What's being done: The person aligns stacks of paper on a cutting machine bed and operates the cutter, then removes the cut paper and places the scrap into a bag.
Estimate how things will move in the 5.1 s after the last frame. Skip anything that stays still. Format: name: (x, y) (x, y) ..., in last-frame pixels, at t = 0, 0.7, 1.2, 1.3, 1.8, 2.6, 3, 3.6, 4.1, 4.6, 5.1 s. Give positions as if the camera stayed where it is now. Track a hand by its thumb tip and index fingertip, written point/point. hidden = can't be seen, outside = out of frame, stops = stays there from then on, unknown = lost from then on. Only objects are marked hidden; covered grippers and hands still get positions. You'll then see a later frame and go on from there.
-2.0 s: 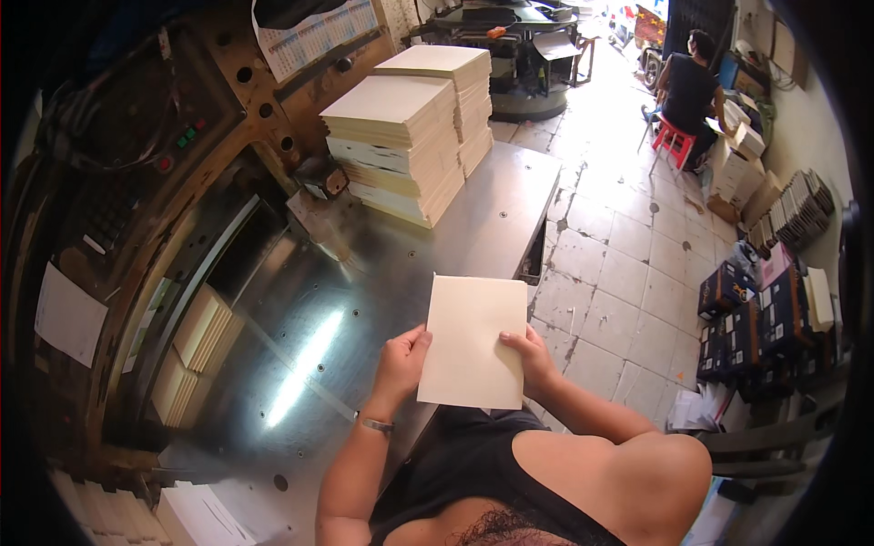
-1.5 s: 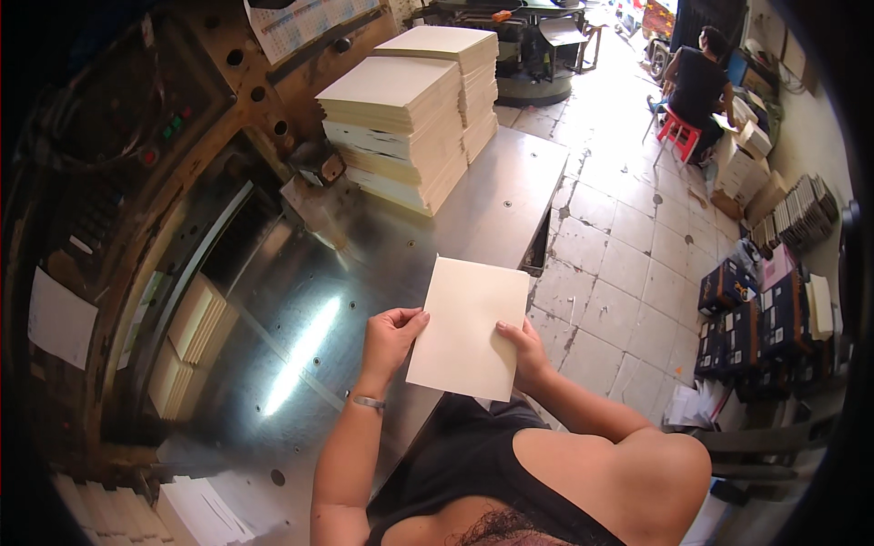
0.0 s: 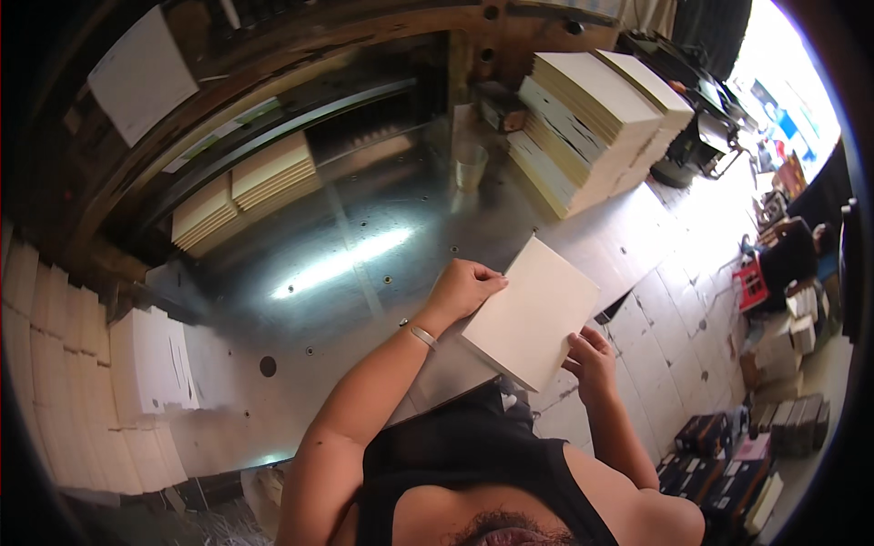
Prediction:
stack of cream paper: (533, 313) (487, 296) (439, 267) (426, 252) (390, 170) (361, 129) (358, 134) stops
left hand: (506, 281)/(499, 281) (452, 269)/(447, 270) (348, 223)/(352, 217) (305, 233)/(311, 228) (289, 233)/(297, 228) (270, 234)/(276, 228) (258, 237)/(270, 228) (256, 247)/(267, 238) (258, 247)/(268, 239) (250, 191)/(262, 182) (261, 191)/(268, 191)
right hand: (574, 336)/(571, 327) (529, 319)/(534, 298) (472, 290)/(500, 258) (455, 278)/(487, 249) (402, 187)/(437, 172) (360, 131)/(390, 127) (362, 137)/(391, 132) (346, 153)/(371, 139) stops

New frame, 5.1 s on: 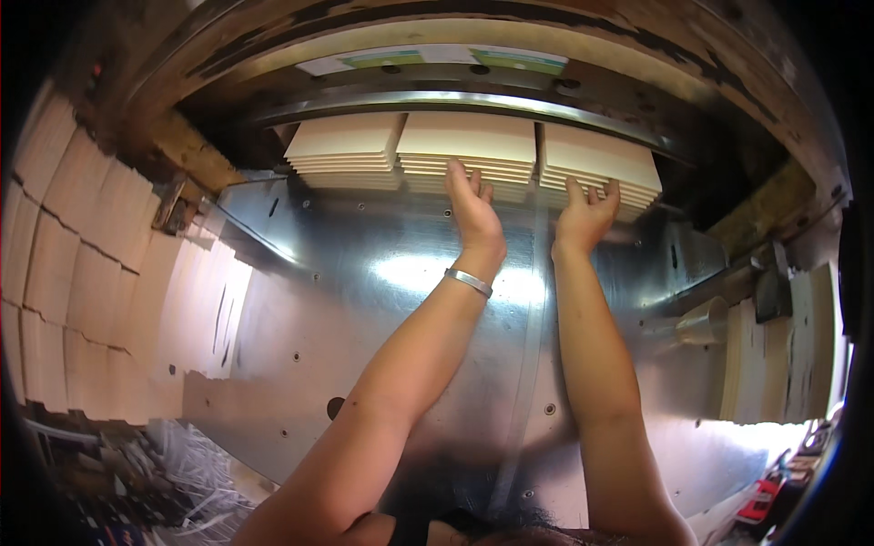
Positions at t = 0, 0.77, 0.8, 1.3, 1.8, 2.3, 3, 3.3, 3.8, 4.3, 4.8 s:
left hand: (447, 165)/(451, 161) (483, 156)/(469, 157) (484, 156)/(468, 156) (487, 154)/(468, 156) (480, 154)/(463, 159) unknown

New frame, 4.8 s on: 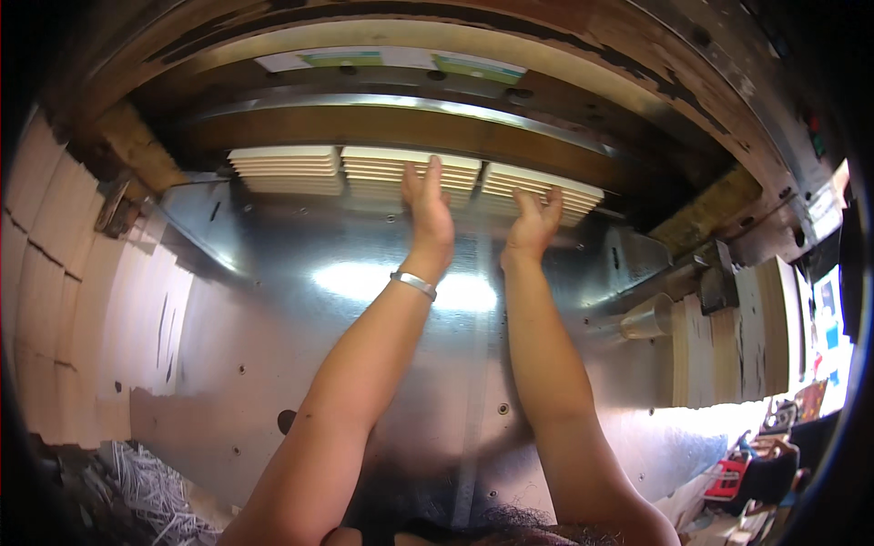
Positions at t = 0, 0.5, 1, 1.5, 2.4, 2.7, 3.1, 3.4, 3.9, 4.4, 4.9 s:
left hand: (426, 160)/(406, 163) (293, 153)/(306, 151) (255, 162)/(272, 159) (261, 156)/(271, 157) stops

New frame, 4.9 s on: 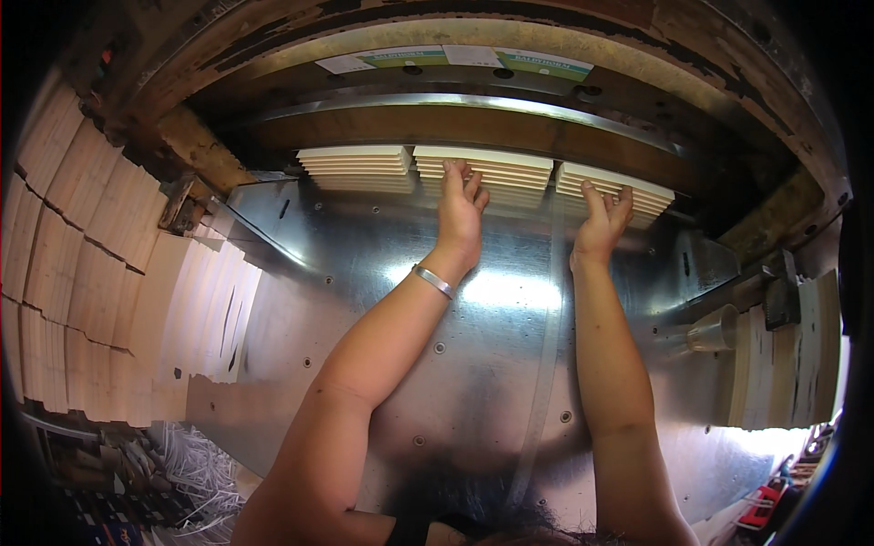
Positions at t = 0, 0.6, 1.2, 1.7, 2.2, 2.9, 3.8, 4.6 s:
left hand: (443, 161)/(464, 164) (475, 166)/(469, 160) (472, 164)/(466, 160) (348, 151)/(347, 159) (350, 151)/(361, 148) (351, 147)/(362, 147) unknown

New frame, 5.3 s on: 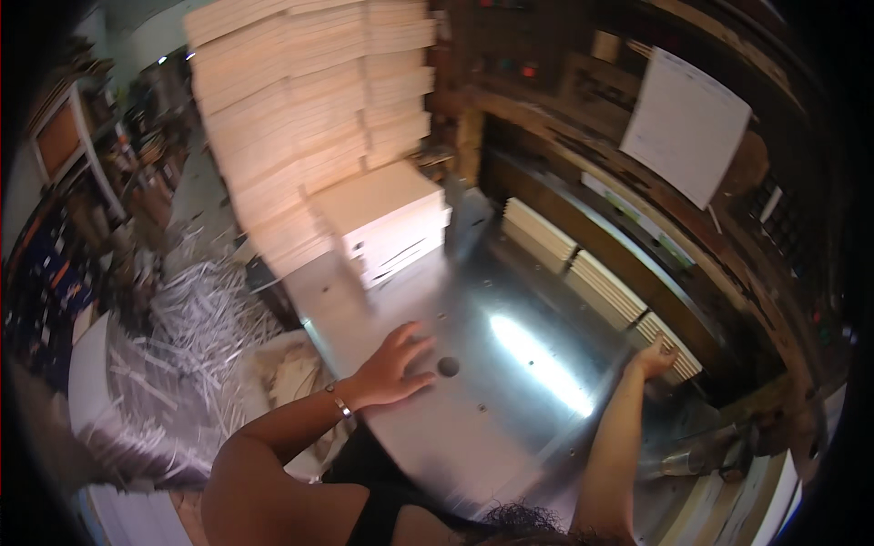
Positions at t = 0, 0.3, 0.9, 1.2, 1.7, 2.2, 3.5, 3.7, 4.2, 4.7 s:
left hand: (431, 381)/(434, 339) (358, 410)/(360, 366) (328, 385)/(346, 344) (326, 374)/(347, 341) (326, 375)/(337, 344) (330, 379)/(341, 347) (373, 381)/(391, 333) (455, 365)/(465, 311) (483, 342)/(471, 286) (481, 341)/(470, 291)
right hand: (660, 330)/(676, 342) (606, 355)/(648, 342) outside/(539, 518) outside/(535, 535) outside/(527, 538) outside/(528, 539) outside/(542, 526) (495, 514)/(553, 473) (493, 344)/(508, 308) (517, 259)/(546, 244)

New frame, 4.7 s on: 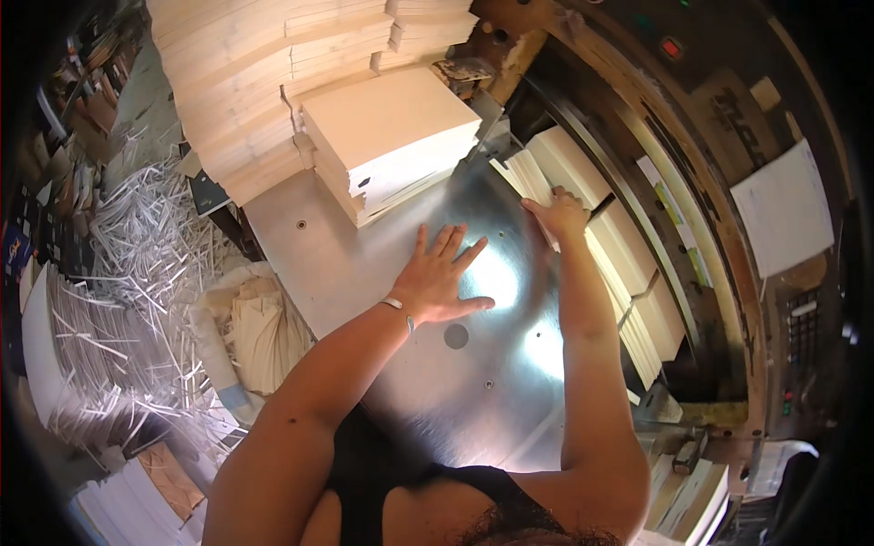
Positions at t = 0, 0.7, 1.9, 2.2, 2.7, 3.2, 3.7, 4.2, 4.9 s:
bundle of cream paper offcuts: (533, 188) (583, 279) (582, 384) (597, 382) (601, 378) (578, 396) (520, 366) (302, 392) (283, 326)
right hand: (526, 203)/(557, 193) (577, 303)/(617, 272) (574, 408)/(604, 388) (635, 350)/(650, 344) (616, 366)/(639, 347) (560, 422)/(605, 401) (511, 394)/(555, 361) (323, 464)/(303, 380) (396, 431)/(414, 376)

